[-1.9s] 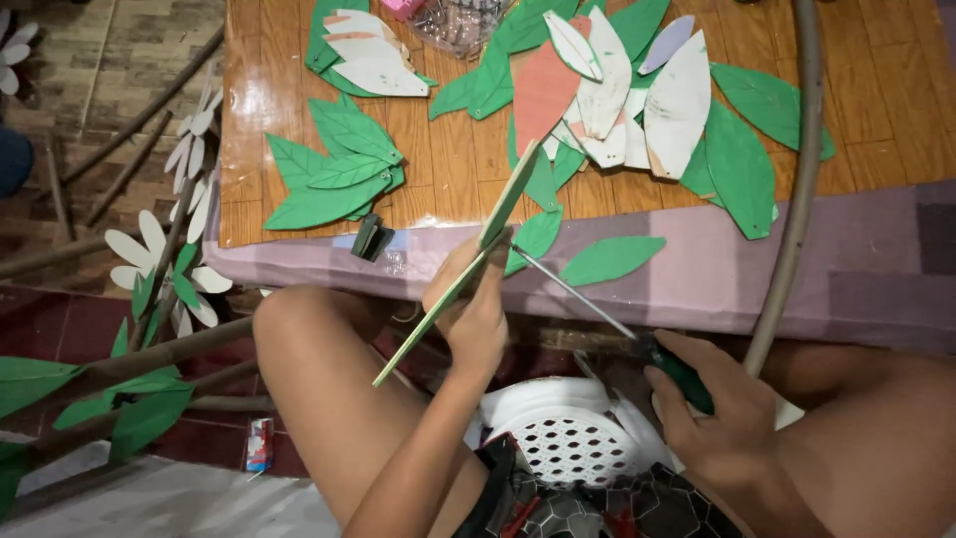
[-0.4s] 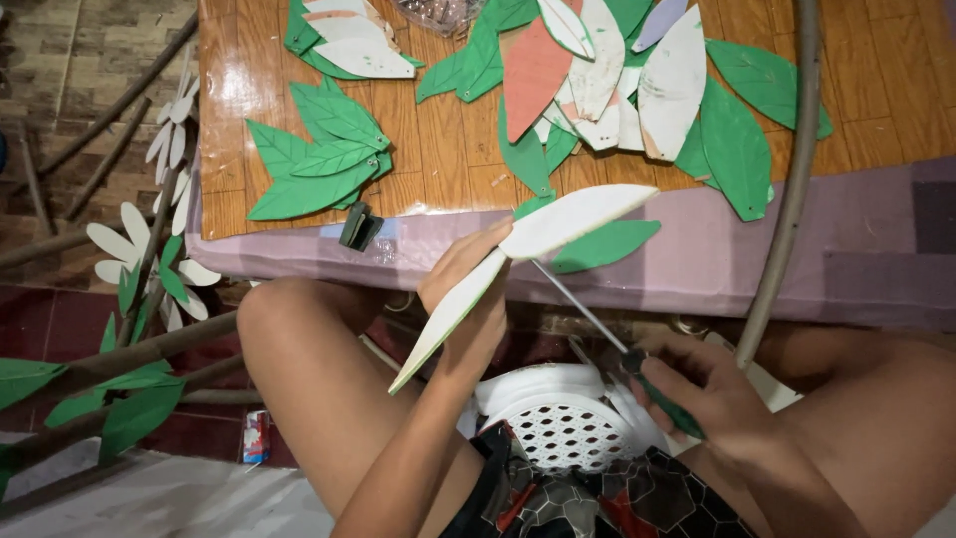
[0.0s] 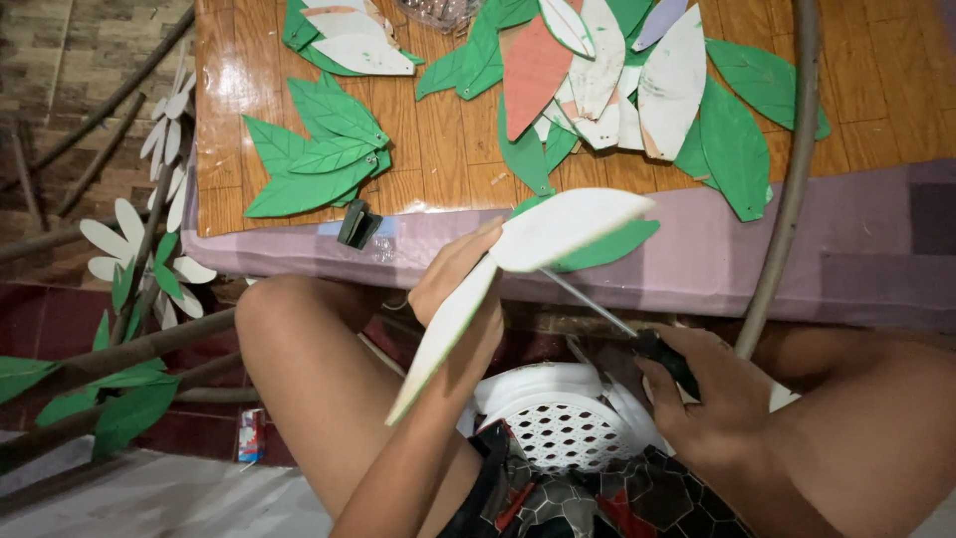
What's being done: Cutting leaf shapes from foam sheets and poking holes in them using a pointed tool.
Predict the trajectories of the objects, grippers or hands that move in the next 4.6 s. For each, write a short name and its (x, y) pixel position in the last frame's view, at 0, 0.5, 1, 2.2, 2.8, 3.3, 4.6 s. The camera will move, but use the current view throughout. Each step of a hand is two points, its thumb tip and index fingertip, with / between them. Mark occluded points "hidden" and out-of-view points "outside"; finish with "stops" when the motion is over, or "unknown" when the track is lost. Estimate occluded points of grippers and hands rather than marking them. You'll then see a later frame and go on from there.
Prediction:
green-handled screwdriver: (633, 335) (623, 348) (640, 334) (661, 388) (669, 376) (695, 387) (657, 395)
pair of green-and-white foam leaves: (500, 262) (497, 257) (499, 272) (490, 319) (478, 318) (491, 328) (489, 328)
left hand: (497, 262)/(499, 232) (496, 245)/(493, 227) (486, 272)/(488, 239) (489, 299)/(445, 266) (470, 295)/(458, 262) (478, 307)/(470, 268) (476, 304)/(471, 266)
right hand: (649, 364)/(654, 328) (636, 383)/(643, 352) (658, 359)/(671, 337) (627, 393)/(637, 365) (655, 381)/(649, 358) (637, 396)/(637, 366) (656, 376)/(637, 388)

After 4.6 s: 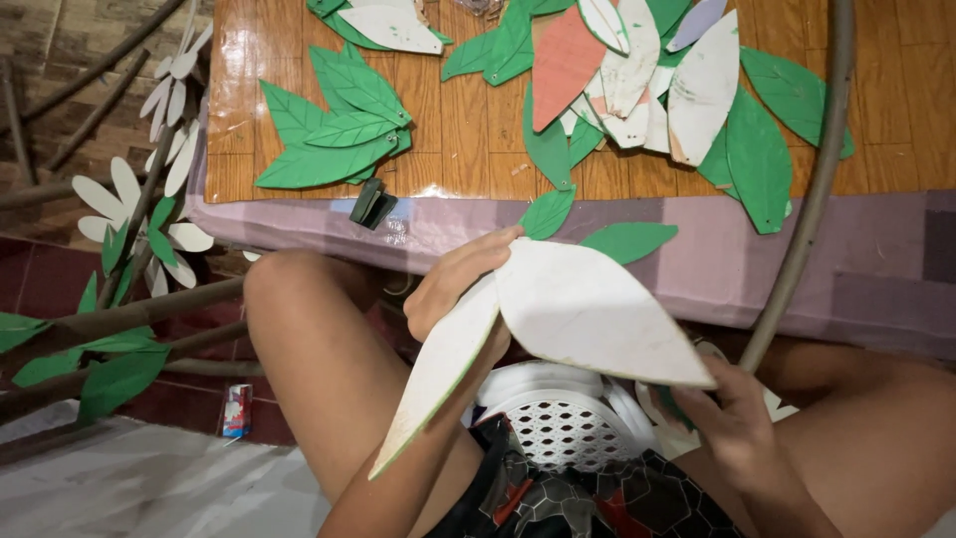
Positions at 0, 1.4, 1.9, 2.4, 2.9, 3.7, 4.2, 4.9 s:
green-handled screwdriver: (672, 400) (639, 363) (643, 366) (652, 369) (640, 374) (628, 395) (643, 409) (686, 412)
pair of green-and-white foam leaves: (526, 317) (495, 276) (500, 277) (538, 296) (554, 310) (526, 297) (549, 331) (545, 306)
left hand: (515, 291)/(510, 251) (495, 254)/(499, 237) (511, 271)/(508, 242) (516, 268)/(529, 254) (516, 287)/(529, 254) (517, 267)/(524, 250) (527, 303)/(523, 263) (521, 274)/(524, 235)
right hand: (673, 382)/(652, 391) (657, 404)/(668, 370) (656, 404)/(659, 394) (654, 389)/(653, 373) (636, 394)/(644, 364) (645, 450)/(614, 378) (648, 411)/(634, 370) (680, 396)/(642, 357)

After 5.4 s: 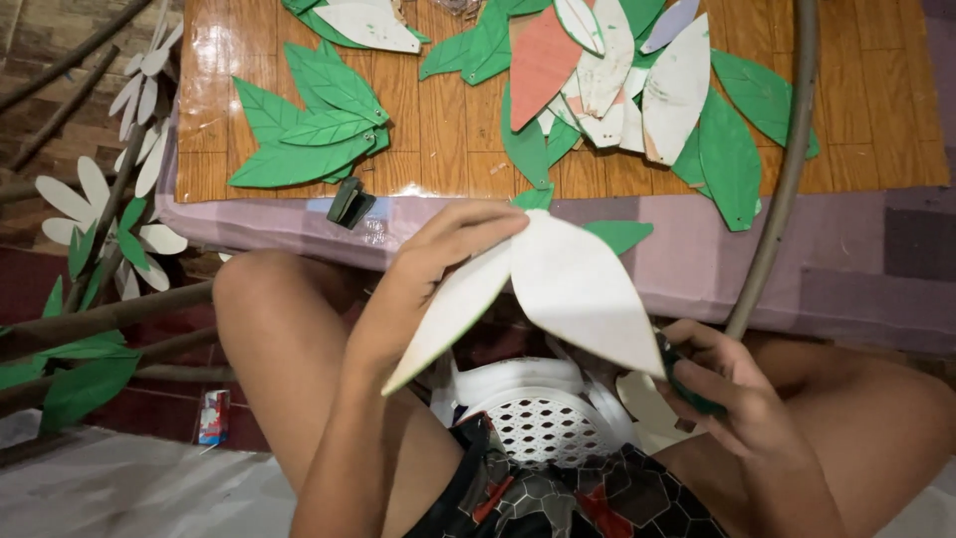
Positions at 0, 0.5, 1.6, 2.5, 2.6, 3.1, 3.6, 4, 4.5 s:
green-handled screwdriver: (672, 363) (661, 336) (649, 314) (636, 317) (635, 316) (638, 319) (641, 321) (643, 318) (613, 322)
pair of green-and-white foam leaves: (530, 291) (506, 301) (544, 203) (531, 207) (531, 207) (525, 204) (537, 192) (516, 201) (518, 225)
left hand: (502, 280)/(523, 226) (487, 265)/(521, 240) (537, 220)/(515, 194) (530, 220)/(488, 182) (528, 218)/(486, 183) (522, 214)/(501, 192) (526, 222)/(520, 237) (517, 240)/(514, 257) (503, 233)/(500, 186)
right hand: (676, 369)/(659, 350) (690, 367)/(673, 357) (668, 339)/(658, 328) (654, 344)/(656, 326) (654, 344)/(658, 326) (659, 346)/(658, 330) (679, 356)/(660, 329) (658, 354)/(693, 329) (635, 356)/(631, 347)

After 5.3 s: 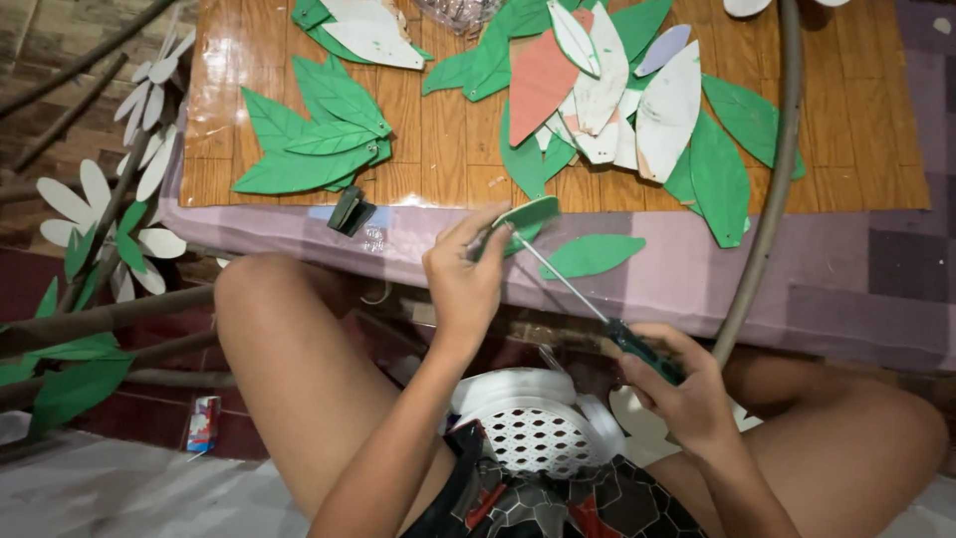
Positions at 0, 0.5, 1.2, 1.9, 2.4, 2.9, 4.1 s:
pair of green-and-white foam leaves: (521, 221) (520, 224) (504, 215) stops
left hand: (506, 228)/(506, 205) (506, 229)/(502, 206) (499, 227)/(502, 208) (495, 226)/(498, 208) (502, 234)/(510, 217) (502, 240)/(515, 227) (494, 230)/(499, 213)
right hand: (625, 359)/(623, 341) (621, 359)/(622, 341) (632, 354)/(618, 342) (627, 368)/(620, 338) (615, 370)/(642, 348) (626, 366)/(643, 349) (617, 367)/(629, 343)

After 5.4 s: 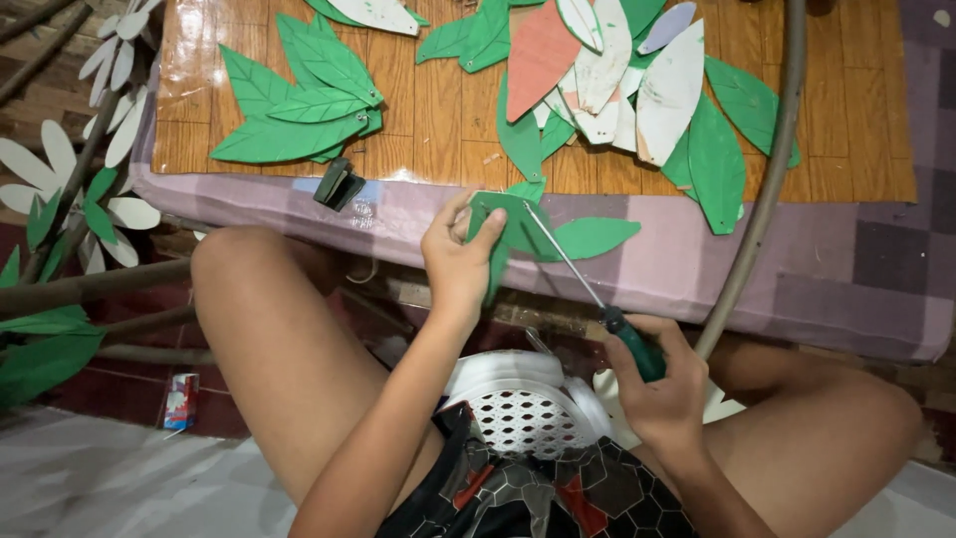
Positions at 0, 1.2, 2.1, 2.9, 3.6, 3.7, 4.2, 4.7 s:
green-handled screwdriver: (603, 308) (599, 311) (618, 322) (618, 306) (624, 267) (622, 263) (641, 285) (613, 275)
pair of green-and-white foam leaves: (509, 232) (516, 225) (504, 201) (428, 100) (504, 227) (509, 224) (581, 238) (588, 278)
left hand: (501, 213)/(480, 189) (511, 215)/(515, 201) (487, 205)/(512, 195) (402, 118)/(399, 97) (487, 193)/(488, 202) (493, 192)/(469, 190) (588, 265)/(602, 265) (593, 279)/(595, 277)
right hand: (613, 340)/(623, 326) (612, 341)/(622, 328) (631, 357)/(657, 338) (644, 315)/(647, 343) (637, 313)/(634, 302) (633, 311)/(633, 297) (594, 287)/(619, 262) (604, 280)/(608, 278)

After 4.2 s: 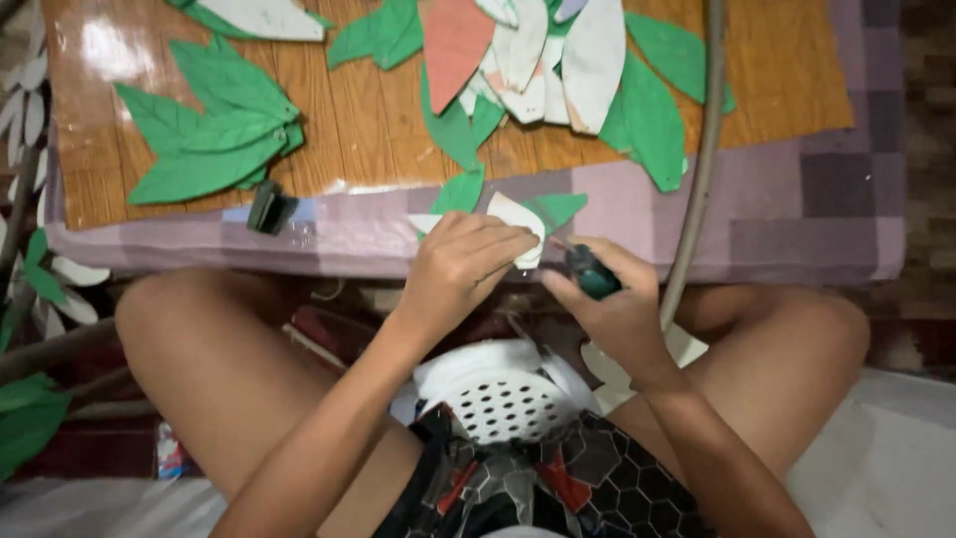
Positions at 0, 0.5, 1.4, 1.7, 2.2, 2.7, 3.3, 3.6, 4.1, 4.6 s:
green-handled screwdriver: (580, 260) (551, 255) (551, 266) (549, 268) (548, 280) (562, 282) (559, 292) (570, 289) (568, 296) (562, 294)
pair of green-and-white foam leaves: (511, 224) (527, 262) (428, 172) (429, 170) (433, 171) (446, 171) (444, 175) (441, 176) (444, 181) (448, 203)
left hand: (522, 249)/(535, 247) (533, 262)/(533, 259) (437, 174)/(441, 167) (435, 175)/(436, 162) (437, 181)/(438, 165) (446, 176)/(450, 166) (445, 181)/(449, 173) (446, 188)/(455, 177) (429, 189)/(454, 180) (457, 192)/(465, 176)
right hand: (535, 270)/(555, 241) (544, 261)/(547, 258) (561, 282)/(562, 266) (561, 296)/(587, 270) (552, 327)/(573, 282) (571, 317)/(579, 293) (559, 319)/(577, 291) (571, 304)/(578, 288) (575, 315)/(583, 296) (564, 315)/(572, 299)

